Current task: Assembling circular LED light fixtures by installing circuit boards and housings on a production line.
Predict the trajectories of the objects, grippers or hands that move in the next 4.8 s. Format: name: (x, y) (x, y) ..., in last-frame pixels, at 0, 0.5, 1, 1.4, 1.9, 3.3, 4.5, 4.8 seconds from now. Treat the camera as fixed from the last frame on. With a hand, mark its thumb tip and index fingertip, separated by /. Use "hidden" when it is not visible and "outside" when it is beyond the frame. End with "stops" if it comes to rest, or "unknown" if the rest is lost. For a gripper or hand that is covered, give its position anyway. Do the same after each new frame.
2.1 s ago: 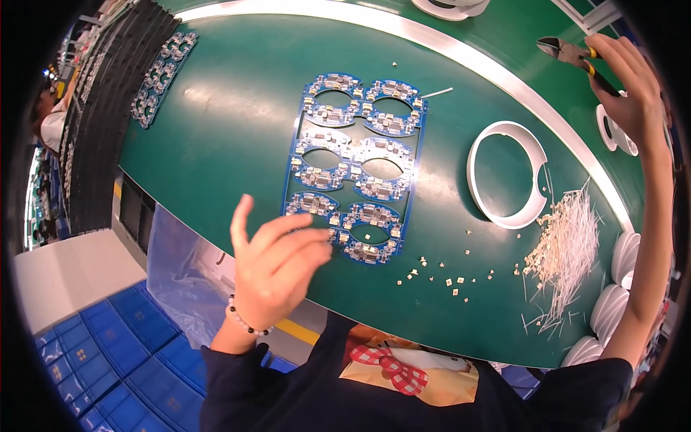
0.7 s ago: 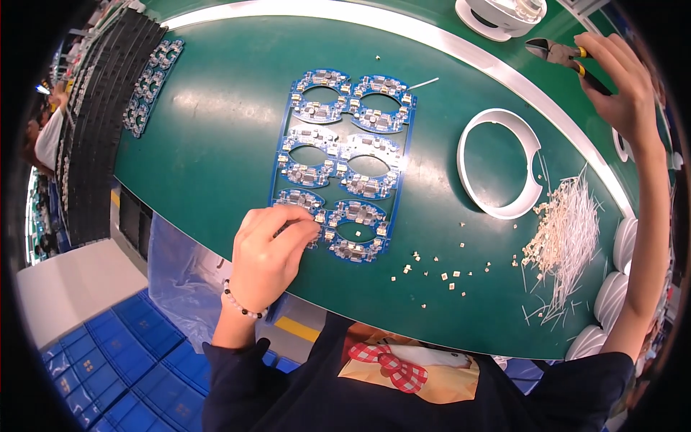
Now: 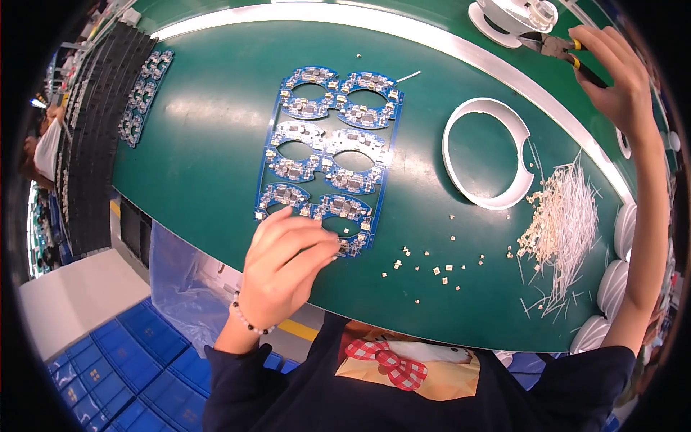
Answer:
cutting pliers with black and yellow handles: (561, 49) (566, 55) (567, 56) (570, 59) (568, 61) (605, 66) (609, 21) outside
left hand: (322, 252)/(330, 243) (331, 242)/(339, 236) (337, 241)/(338, 244) (295, 231)/(303, 223) (270, 206)/(269, 199) (275, 219)/(278, 209) (311, 225)/(312, 221) (408, 248)/(446, 232)
right hand: (595, 66)/(580, 31) (594, 71)/(580, 37) (595, 72)/(581, 36) (598, 74)/(580, 38) (597, 76)/(586, 42) (625, 84)/(619, 74) unknown

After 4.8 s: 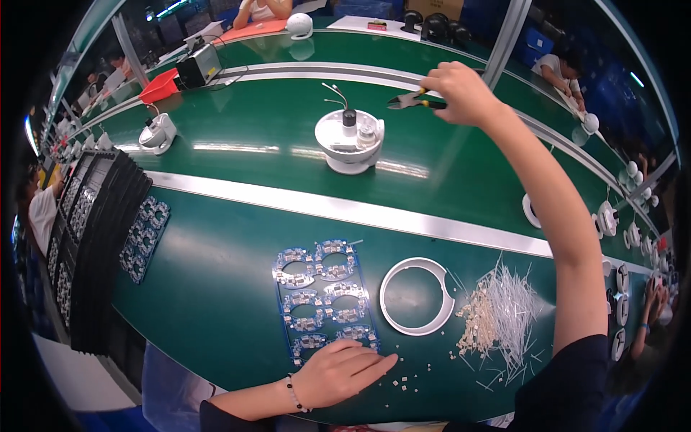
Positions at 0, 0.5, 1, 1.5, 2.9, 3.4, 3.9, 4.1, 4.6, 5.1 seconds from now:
cutting pliers with black and yellow handles: (418, 99) (382, 107) (396, 114) (504, 111) (358, 394) (390, 429) (386, 407) (384, 399) stops
left hand: (367, 369)/(389, 355) (342, 359)/(353, 344) (341, 358)/(350, 345) (274, 314)/(276, 309) (290, 364)/(289, 360) (352, 372)/(359, 368) (344, 369)/(352, 362) (358, 371)/(363, 362) (294, 355)/(301, 350) (274, 320)/(261, 287)
right hand: (439, 107)/(426, 87) (405, 109)/(392, 100) (418, 111)/(412, 107) (497, 131)/(496, 101) (379, 386)/(383, 379) (410, 410)/(412, 402) (407, 399)/(400, 387) (406, 393)/(398, 380) stops

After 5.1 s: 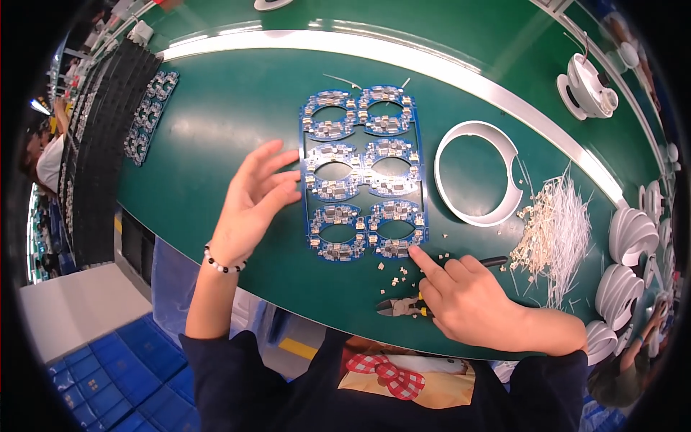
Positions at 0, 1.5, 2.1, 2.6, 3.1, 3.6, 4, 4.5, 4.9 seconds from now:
cutting pliers with black and yellow handles: (416, 307) (442, 312) (497, 274) outside outside outside outside (571, 212) (533, 275)
blue circuit board panel: (362, 171) (230, 130) (193, 133) (180, 127) stops
left hand: (290, 183)/(280, 142) (195, 140)/(189, 114) (161, 138)/(157, 136) (269, 101)/(265, 103) (269, 115)/(266, 116) (272, 115)/(270, 117) (268, 113)/(267, 113) (384, 1)/outside outside
right hand: (442, 304)/(442, 288) (471, 323)/(465, 295) (508, 278)/(517, 247) outside outside outside outside (561, 212)/(580, 182) (527, 282)/(551, 258)

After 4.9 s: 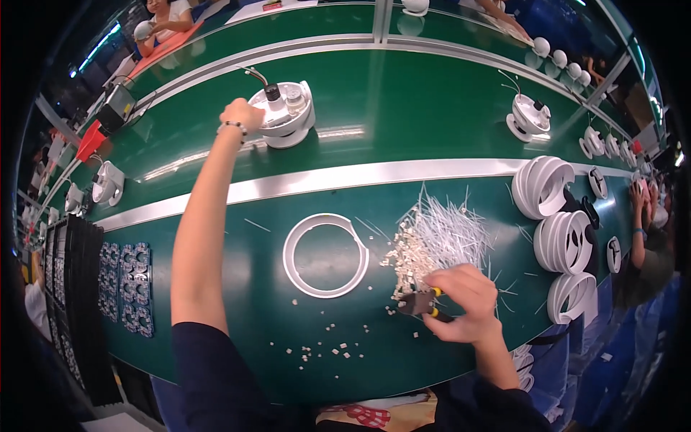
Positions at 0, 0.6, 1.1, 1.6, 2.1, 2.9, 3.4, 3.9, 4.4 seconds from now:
cutting pliers with black and yellow handles: (428, 303) (451, 308) (451, 302) (462, 301) (461, 298) (462, 297) (493, 297) stops
white plastic housing ring: (325, 256) (325, 256) (325, 256) (325, 256) (325, 256) (325, 256) (325, 256) (329, 251) (185, 264)
straight white cable tie offcut: (257, 225) (257, 225) (257, 225) (257, 225) (257, 225) (305, 211) hidden hidden hidden
left hand: (260, 113)/(249, 114) (294, 203)/(294, 184) (230, 237)/(227, 224) (220, 243)/(216, 239) (246, 230)/(242, 229) (294, 218)/(291, 209) (249, 238)/(246, 221) (296, 244)/(283, 234) (161, 270)/(159, 273)
right hand: (430, 310)/(432, 284) (449, 311)/(451, 285) (448, 309)/(450, 283) (459, 304)/(461, 279) (459, 301)/(461, 276) (456, 302)/(462, 271) (475, 301)/(484, 270) (472, 296)/(479, 266) (470, 292)/(483, 266)

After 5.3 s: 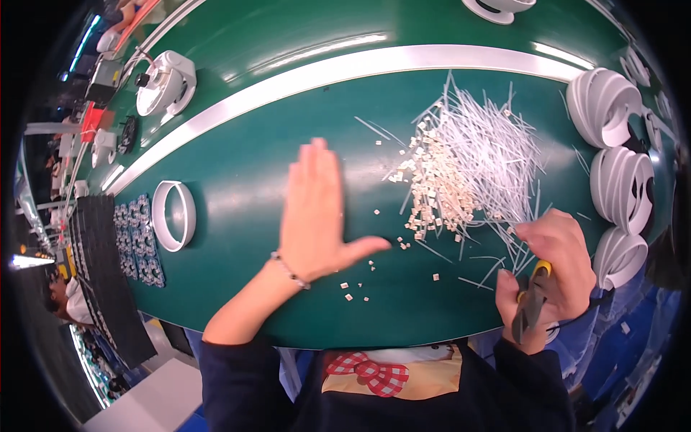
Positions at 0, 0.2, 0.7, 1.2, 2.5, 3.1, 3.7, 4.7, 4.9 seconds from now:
cutting pliers with black and yellow handles: (534, 292) (541, 284) (562, 236) (497, 253) outside outside (347, 181) (313, 280) (313, 280)
white plastic housing ring: (174, 215) (174, 215) (174, 215) (174, 215) (174, 215) (174, 215) (174, 215) (179, 220) (236, 188)
black round plate with circuit board: (127, 134) (127, 134) (127, 134) (127, 134) (127, 134) (127, 134) (193, 83) (98, 157) (86, 163)
left hand: (367, 241)/(311, 156) (417, 300)/(389, 181) (487, 243)/(477, 153) (315, 177)/(312, 163) (216, 25)/(213, 26) (268, 30)/(270, 18) (190, 81)/(173, 80) (116, 147)/(107, 135) (106, 148)/(97, 136)
right hand: (495, 262)/(530, 237) (513, 254)/(543, 229) (539, 234)/(557, 200) (483, 246)/(482, 217) outside outside (381, 189)/(318, 149) (222, 226)/(222, 222) (250, 191)/(220, 141)

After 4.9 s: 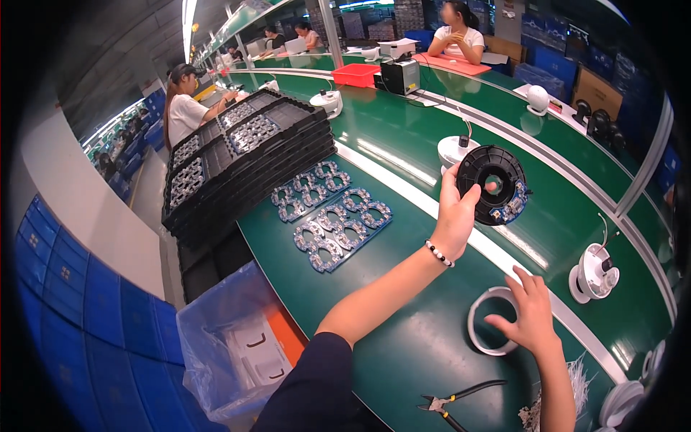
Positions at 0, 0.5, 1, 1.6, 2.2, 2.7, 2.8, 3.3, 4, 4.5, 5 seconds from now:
white plastic housing ring: (499, 321) (528, 332) (545, 307) (522, 292) (519, 292) (499, 267) (499, 269) (510, 284) (504, 267) (505, 273) (514, 268)
black round plate with circuit board: (492, 186) (496, 195) (518, 245) (522, 293) (515, 291) (491, 265) (487, 265) (509, 285) (507, 270) stops
left hand: (477, 185)/(469, 161) (476, 190)/(473, 171) (496, 248)/(496, 221) (495, 247)/(522, 274) (491, 258)/(506, 261) (481, 235)/(495, 242) (478, 234)/(491, 241) (479, 238)/(518, 260) (483, 245)/(504, 249) (472, 228)/(509, 248) (479, 234)/(507, 244)
right hand: (484, 324)/(504, 283) (501, 376)/(506, 303) (527, 323)/(553, 283) (493, 318)/(545, 273) (475, 318)/(532, 271) (463, 301)/(522, 247) (470, 305)/(521, 246) (474, 313)/(532, 261) (466, 297)/(532, 254) (474, 303)/(526, 244) (486, 296)/(537, 236)

